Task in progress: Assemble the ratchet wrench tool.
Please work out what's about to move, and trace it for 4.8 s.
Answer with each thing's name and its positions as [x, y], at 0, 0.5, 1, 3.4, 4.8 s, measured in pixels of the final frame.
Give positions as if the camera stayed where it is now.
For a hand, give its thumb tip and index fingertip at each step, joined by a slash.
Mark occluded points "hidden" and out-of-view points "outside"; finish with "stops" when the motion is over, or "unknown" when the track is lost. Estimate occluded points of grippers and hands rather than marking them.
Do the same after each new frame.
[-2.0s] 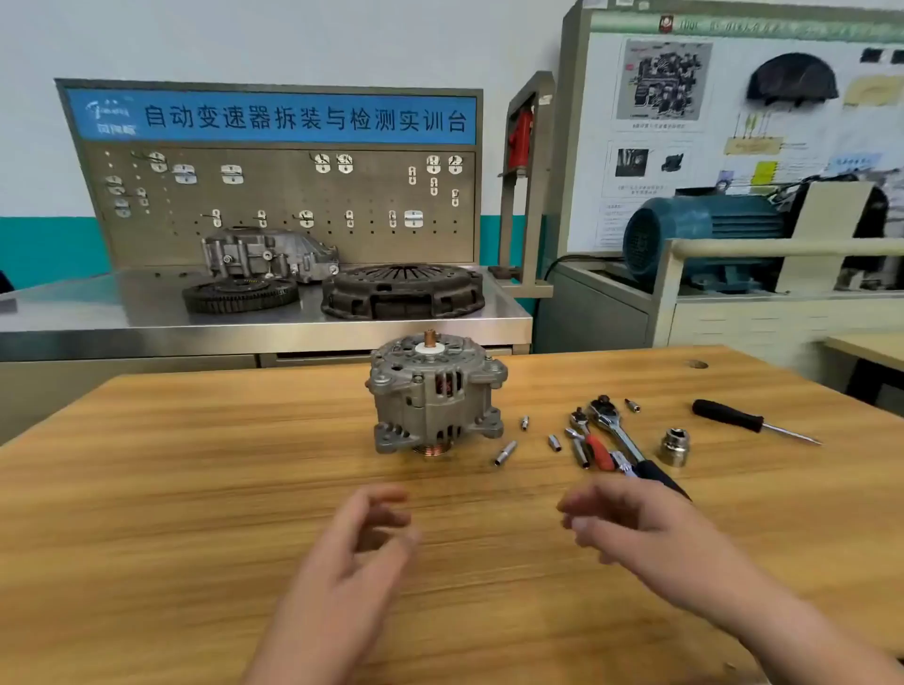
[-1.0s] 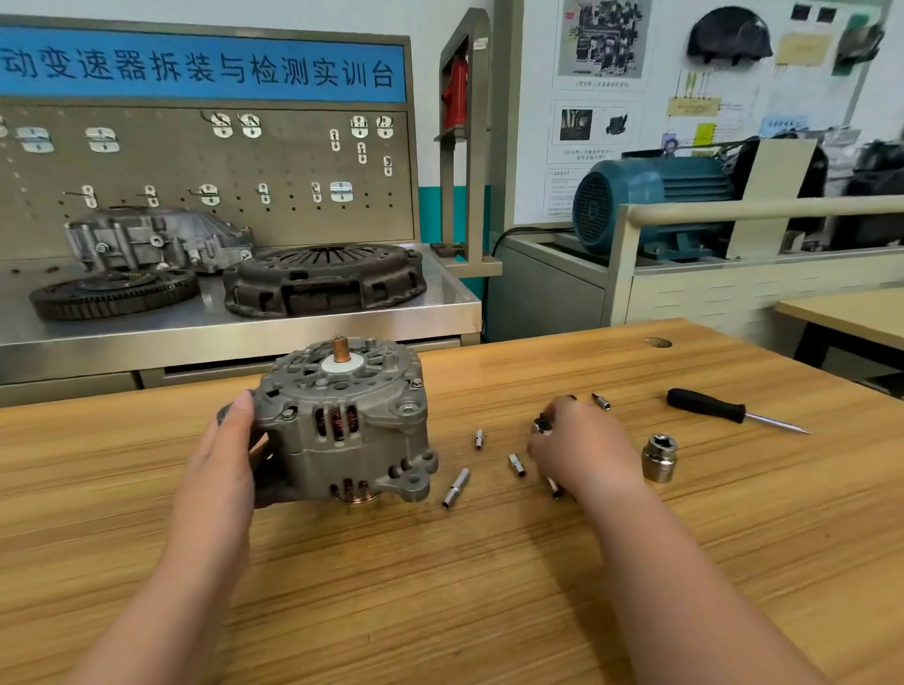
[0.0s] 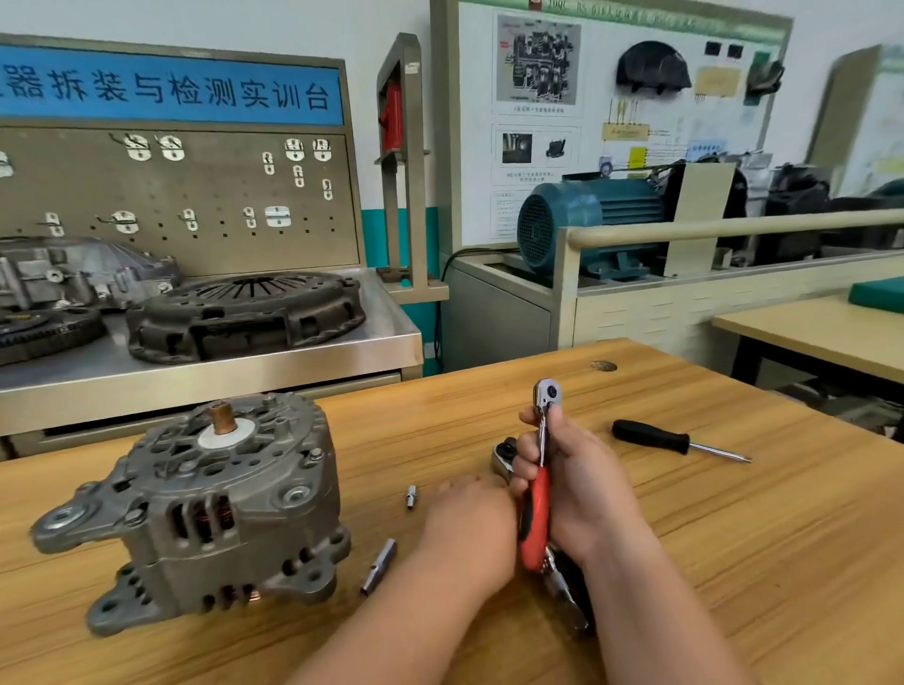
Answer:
red-handled ratchet wrench: [540, 477] [561, 478] [539, 485] [516, 507] [414, 604]
thin chrome extension bar: [481, 498] [481, 466] [482, 436] [481, 424] [382, 463]
left hand: [498, 514]/[504, 497] [495, 511]/[500, 496] [474, 450]/[482, 440] outside [272, 527]/[269, 506]
right hand: [544, 400]/[516, 415] [592, 385]/[565, 415] [568, 393]/[547, 427] [540, 412]/[520, 458] [420, 471]/[431, 560]

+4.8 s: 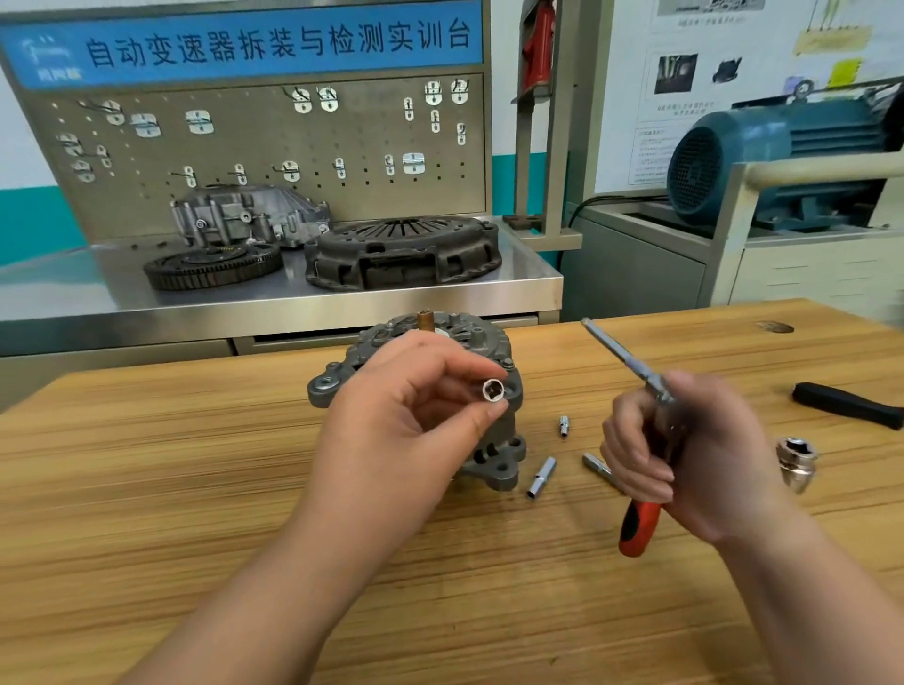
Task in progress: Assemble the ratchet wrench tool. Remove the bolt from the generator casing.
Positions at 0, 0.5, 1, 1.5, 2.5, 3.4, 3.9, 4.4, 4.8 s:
gray metal alternator: [445, 370] [445, 370] [445, 370] [445, 370] [423, 380] [418, 378] [419, 378] [423, 388] [423, 388]
red-handled ratchet wrench: [650, 487] [628, 488] [639, 509] [637, 513] [724, 322] [588, 193] [553, 199] [640, 287] [668, 254]
thin chrome extension bar: [624, 357] [563, 385] [548, 426] [556, 441] [600, 334] [494, 297] [482, 298] [561, 361] [588, 353]
short chrome socket: [493, 390] [441, 367] [450, 392] [470, 430] [526, 340] [480, 354] [462, 359] [501, 405] [547, 443]
left hand: [499, 409]/[518, 382] [452, 379]/[463, 347] [467, 409]/[478, 391] [477, 432]/[481, 440] [498, 424]/[527, 409] [459, 434]/[499, 429] [443, 441]/[481, 439] [539, 420]/[515, 434] [575, 410]/[537, 461]
right hand: [655, 373]/[641, 463] [613, 429]/[585, 496] [605, 456]/[590, 525] [625, 446]/[627, 509] [648, 315]/[679, 321] [466, 196]/[496, 212] [454, 197]/[477, 211] [587, 287]/[613, 306] [619, 264]/[651, 268]

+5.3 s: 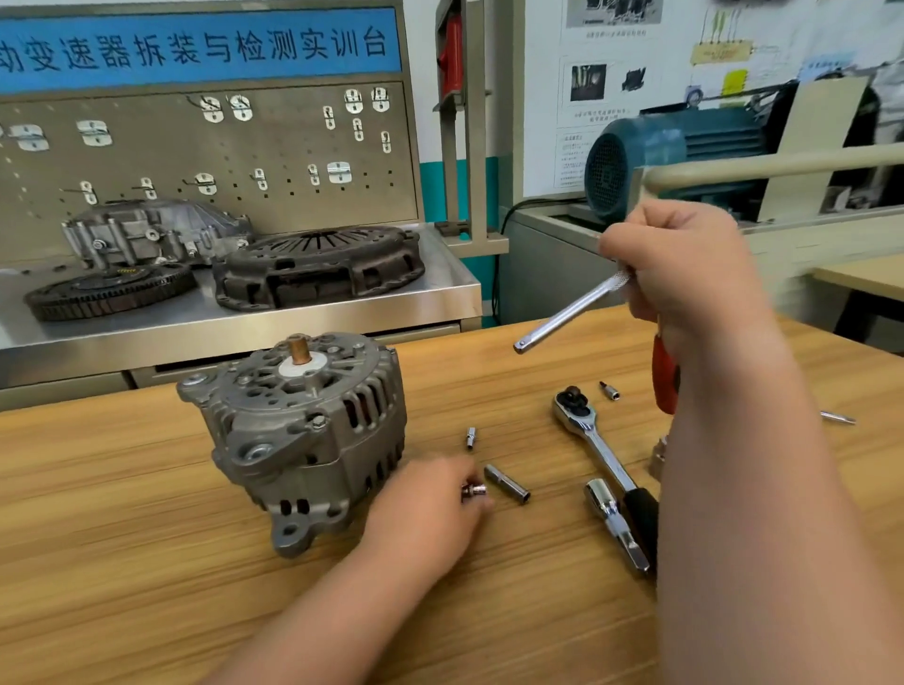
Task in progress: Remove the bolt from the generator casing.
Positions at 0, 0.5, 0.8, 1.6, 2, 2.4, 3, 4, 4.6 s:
red-handled ratchet wrench: [665, 360] [681, 364] [689, 364] [654, 365] [642, 345] [634, 323] [570, 343] [533, 250] [408, 171]
thin chrome extension bar: [572, 311] [584, 316] [595, 317] [555, 325] [547, 312] [529, 297] [478, 317] [360, 300] [356, 290]
short chrome socket: [475, 490] [489, 504] stops
deep chrome socket: [442, 491] [449, 485] [454, 481] [479, 395] [470, 375] [441, 362] [400, 373] [319, 389] [311, 359]
left hand: [497, 478]/[484, 471] [497, 484]/[493, 456] [444, 479]/[452, 428] [466, 411]/[479, 415] [455, 397]/[467, 392] [427, 382]/[435, 394] [369, 383]/[373, 400] [289, 400]/[305, 389] [330, 343]/[346, 376]
right hand: [599, 246]/[636, 257] [599, 248]/[641, 262] [607, 251]/[643, 267] [572, 255]/[612, 270] [564, 231]/[598, 257] [575, 223]/[606, 234] [501, 237]/[545, 265] [362, 193]/[377, 215] [363, 159]/[392, 197]

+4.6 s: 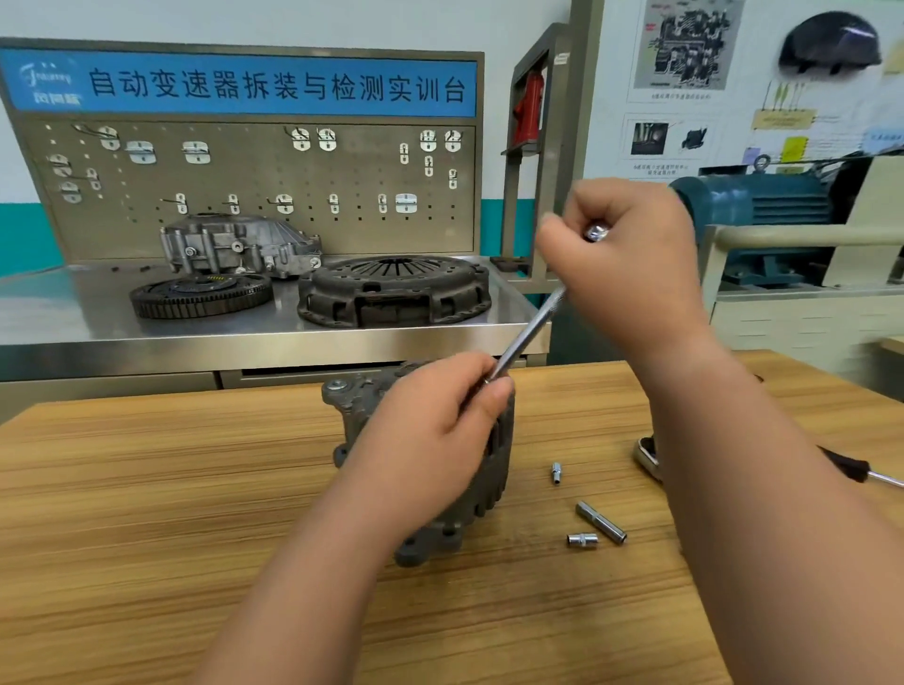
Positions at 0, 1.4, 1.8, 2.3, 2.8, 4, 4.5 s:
red-handled ratchet wrench: [599, 234] [822, 427] [798, 423] [799, 401] [766, 409] [702, 407] [710, 404]
thin chrome extension bar: [530, 329] [748, 357] [713, 366] [706, 357] [686, 338] [650, 318] [650, 321]
short chrome socket: [582, 540] [582, 540] [582, 540] [582, 540] [582, 540] [582, 540] [530, 631]
deep chrome socket: [480, 386] hidden [559, 529] stops
deep chrome socket: [600, 523] [614, 523] [645, 411] [623, 374] [598, 363] [554, 331] [551, 350]
left hand: [513, 375]/[519, 405] [599, 512]/[607, 505] [622, 432]/[646, 420] [609, 393]/[631, 374] [606, 357]/[609, 354] [576, 422]/[536, 410] [512, 614]/[519, 607]
right hand: [551, 219]/[585, 255] [789, 306]/[855, 334] [752, 311]/[797, 337] [750, 282]/[796, 320] [750, 280]/[787, 316] [708, 281]/[749, 311] [705, 268]/[752, 300]

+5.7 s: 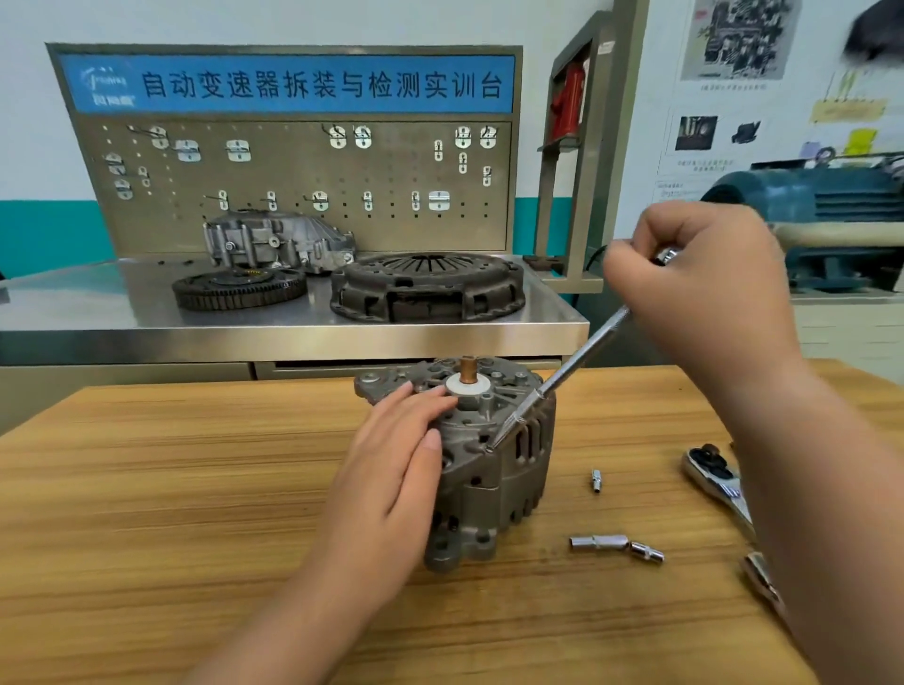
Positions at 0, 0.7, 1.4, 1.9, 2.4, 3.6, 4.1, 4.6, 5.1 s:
gray metal alternator: [477, 449] [465, 453] [465, 448] [471, 450] [468, 474] stops
red-handled ratchet wrench: [667, 258] [639, 210] [658, 226] [606, 212] [628, 212] [630, 213] [608, 219] [622, 231] [600, 249]
thin chrome extension bar: [586, 349] [488, 331] [499, 337] [471, 336] [470, 327] hidden [480, 304] [468, 301] [475, 309]
deep chrome socket: [516, 418] [487, 412] [489, 417] [469, 419] [469, 426] hidden [470, 426] stops
left hand: [439, 431]/[469, 393] [423, 426]/[461, 395] [453, 444]/[468, 405] [437, 433]/[460, 401] [484, 375]/[504, 392] [485, 382]/[523, 400] [494, 375]/[512, 397] [493, 375]/[517, 382] [493, 381]/[518, 387]
right hand: [616, 250]/[634, 287] [475, 193]/[467, 204] [441, 196]/[503, 230] [409, 196]/[458, 233] [412, 182]/[456, 229] [479, 209]/[475, 171] [488, 247]/[454, 272] [503, 186]/[468, 153] [466, 211]/[470, 143]

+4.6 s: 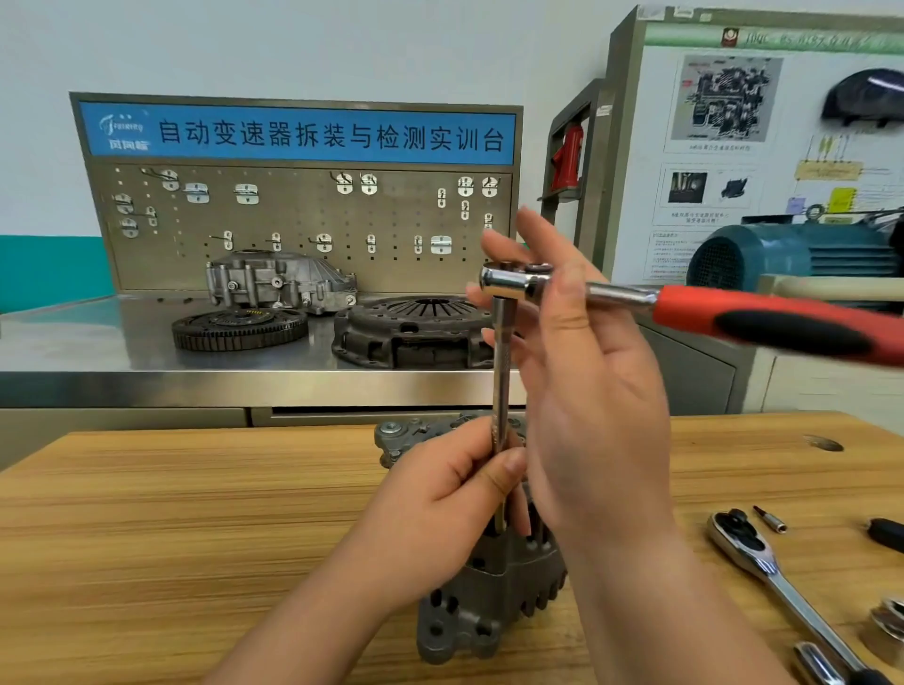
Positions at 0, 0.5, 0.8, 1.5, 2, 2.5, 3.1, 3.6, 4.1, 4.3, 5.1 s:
red-handled ratchet wrench: [678, 308] [658, 328] [656, 289] [636, 281] [682, 312] [675, 339] [688, 303] [632, 281] [642, 279] [652, 275] [672, 285]
left hand: [526, 448]/[546, 452] [521, 451]/[546, 456] [524, 442]/[544, 452] [525, 449]/[549, 454] [524, 450]/[544, 458] [528, 461]/[542, 462] [526, 454]/[550, 454] [525, 463]/[543, 470] [523, 452]/[537, 461] [529, 456]/[544, 469] [532, 458]/[548, 463]
right hand: [549, 258]/[509, 222] [507, 281]/[517, 215] [560, 252]/[506, 228] [584, 263]/[489, 257] [517, 273]/[501, 206] [507, 278]/[502, 205] [521, 272]/[506, 211] [568, 265]/[501, 249] [559, 257]/[497, 241] [548, 266]/[510, 236] [534, 261]/[528, 197]

